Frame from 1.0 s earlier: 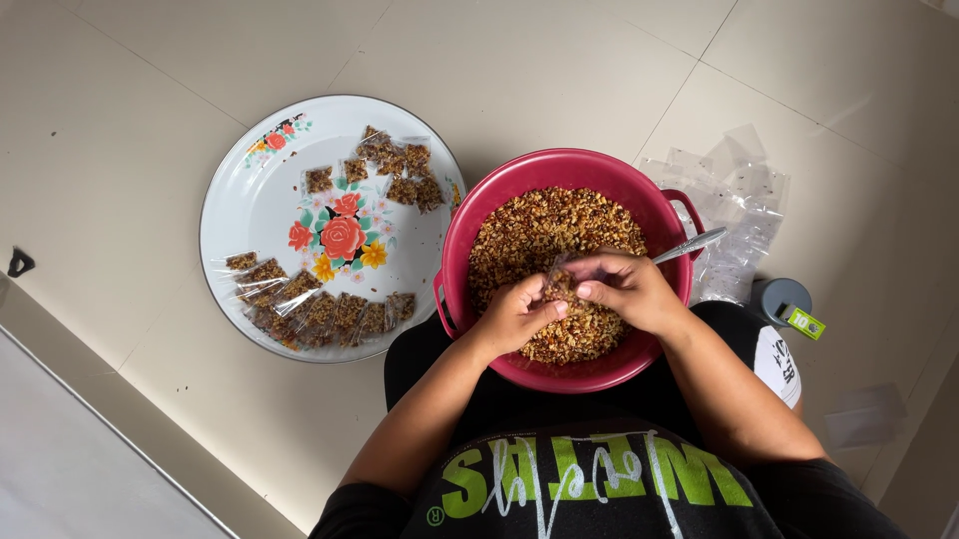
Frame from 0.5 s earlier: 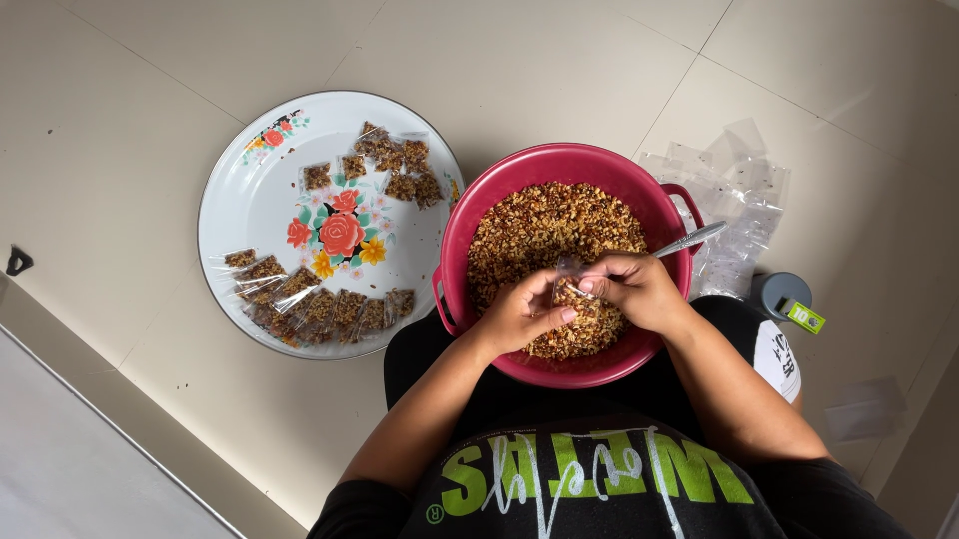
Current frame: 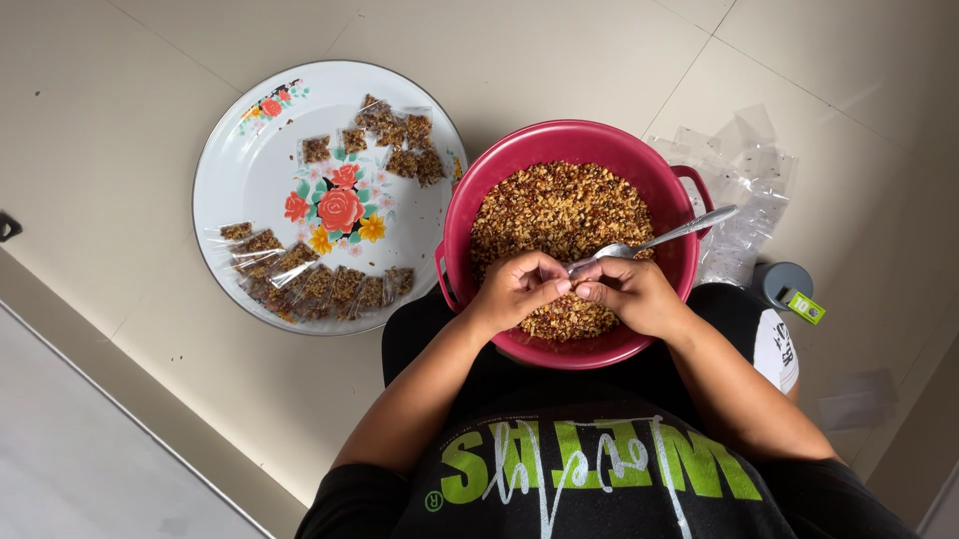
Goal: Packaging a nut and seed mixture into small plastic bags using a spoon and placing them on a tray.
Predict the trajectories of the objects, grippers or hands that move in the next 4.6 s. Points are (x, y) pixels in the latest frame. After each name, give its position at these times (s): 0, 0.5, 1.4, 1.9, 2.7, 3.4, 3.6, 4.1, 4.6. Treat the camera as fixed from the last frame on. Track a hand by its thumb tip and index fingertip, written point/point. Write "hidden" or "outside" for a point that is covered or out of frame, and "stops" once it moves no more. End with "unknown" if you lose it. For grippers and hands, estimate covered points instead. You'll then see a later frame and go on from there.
small filled plastic bag of nut mix: (569, 284) (419, 260) (384, 280) stops
small clear plastic bag: hidden hidden hidden hidden hidden (761, 255) (790, 217) (554, 260) (574, 255)
left hand: (563, 284)/(564, 276) (398, 255)/(401, 246) (374, 293)/(381, 285) (373, 300)/(385, 274) (375, 296)/(385, 275) (409, 263)/(424, 246) (464, 262)/(473, 241) (547, 241)/(552, 229) (563, 272)/(564, 234)
right hand: (570, 290)/(571, 282) (602, 300)/(599, 290) (645, 288)/(644, 290) (712, 251)/(733, 217) (708, 251)/(704, 245) (768, 257)/(757, 243) (769, 239)/(771, 221) (574, 282)/(571, 239) (596, 252)/(611, 215)

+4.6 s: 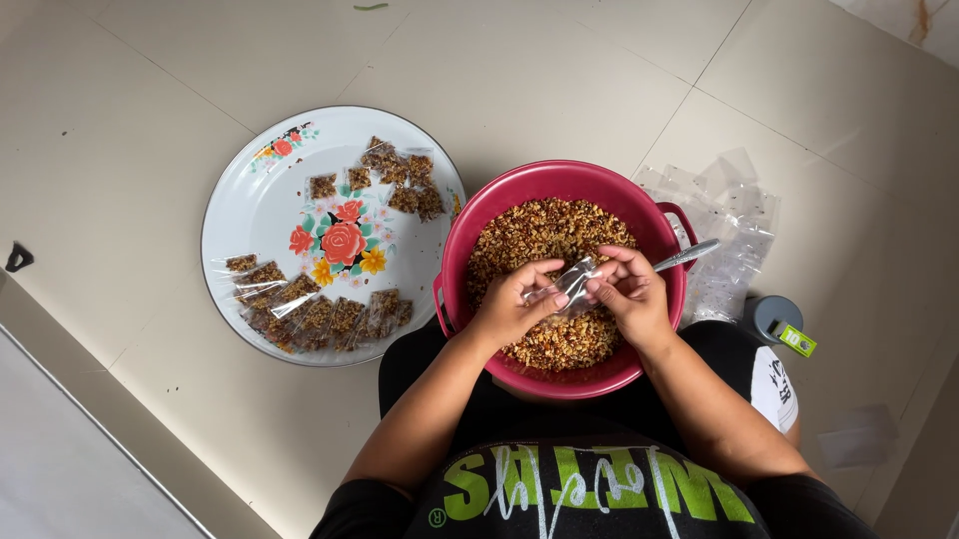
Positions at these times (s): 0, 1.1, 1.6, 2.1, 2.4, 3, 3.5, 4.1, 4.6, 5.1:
small clear plastic bag: (571, 286) (548, 327) (566, 341) (554, 316) (552, 316) (551, 303) (558, 295) stops
metal spoon: (662, 265) (662, 265) (662, 265) (662, 265) (662, 265) (662, 265) (662, 265) (656, 270) (629, 293) (685, 267)
left hand: (560, 301)/(560, 266) (559, 291)/(558, 288) (564, 298)/(563, 308) (579, 346)/(584, 294) (576, 340)/(576, 294) (571, 319)/(570, 272) (567, 314)/(560, 266) (567, 308)/(557, 261) (567, 310)/(556, 261) (570, 317)/(559, 265)
right hand: (591, 283)/(605, 248) (585, 300)/(566, 287) (582, 322)/(581, 320) (571, 331)/(562, 330) (578, 331)/(566, 321) (565, 315)/(569, 312) (647, 257)/(669, 230) (693, 252)/(705, 237) (659, 264)/(653, 265) (745, 247)/(740, 251)

